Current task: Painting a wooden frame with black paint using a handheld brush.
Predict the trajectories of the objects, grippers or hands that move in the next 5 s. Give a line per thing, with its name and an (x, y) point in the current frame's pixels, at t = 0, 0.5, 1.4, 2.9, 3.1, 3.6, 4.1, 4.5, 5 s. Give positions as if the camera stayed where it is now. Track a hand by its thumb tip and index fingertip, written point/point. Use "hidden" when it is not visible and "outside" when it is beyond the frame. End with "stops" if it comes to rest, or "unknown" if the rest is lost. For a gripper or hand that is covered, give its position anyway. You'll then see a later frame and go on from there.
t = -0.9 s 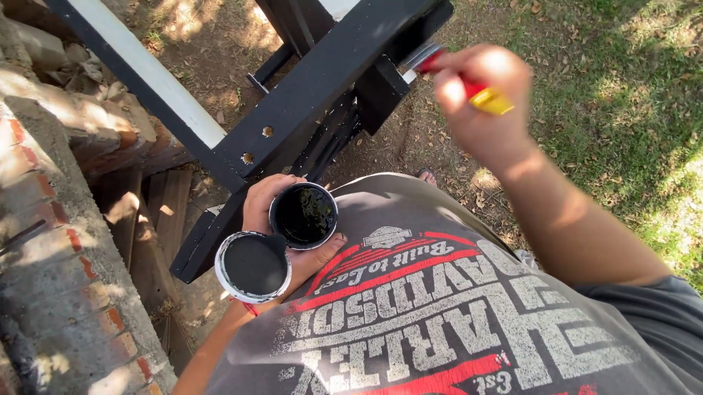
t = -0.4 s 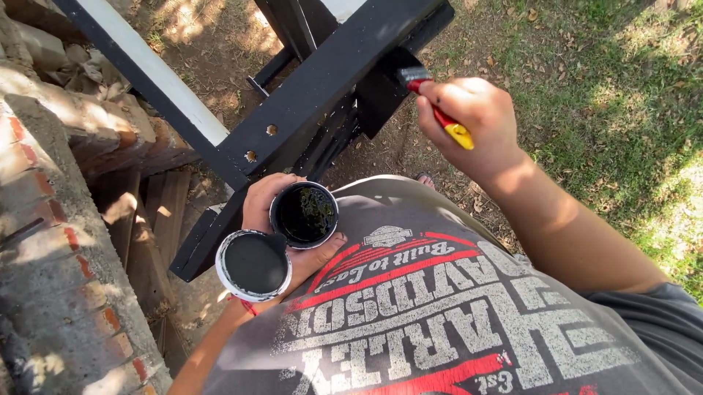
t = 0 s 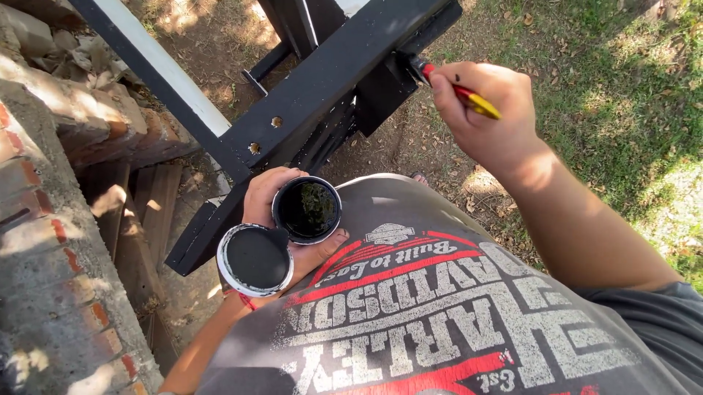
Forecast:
paintbrush with red and yellow handle: (448, 86) (438, 44) (436, 100) (461, 71) (485, 58) (471, 89) (442, 149) (407, 143) (375, 154)
black paint can with attached lid: (305, 210) (310, 212) (300, 215) (309, 212) (306, 214) (310, 218) (302, 225) (278, 242) (249, 265)
left hand: (343, 233)/(300, 179) (346, 237)/(303, 181) (335, 240)/(295, 186) (346, 237)/(300, 179) (341, 241)/(298, 184) (345, 241)/(300, 185) (333, 251)/(298, 191) (304, 273)/(274, 208) (266, 295)/(246, 234)
right hand: (437, 78)/(433, 84) (412, 38)/(449, 67) (425, 108)/(415, 106) (453, 75)/(433, 85) (471, 64)/(454, 68) (461, 93)/(450, 106) (439, 152)/(428, 162) (402, 149)/(397, 145) (362, 166)/(371, 158)

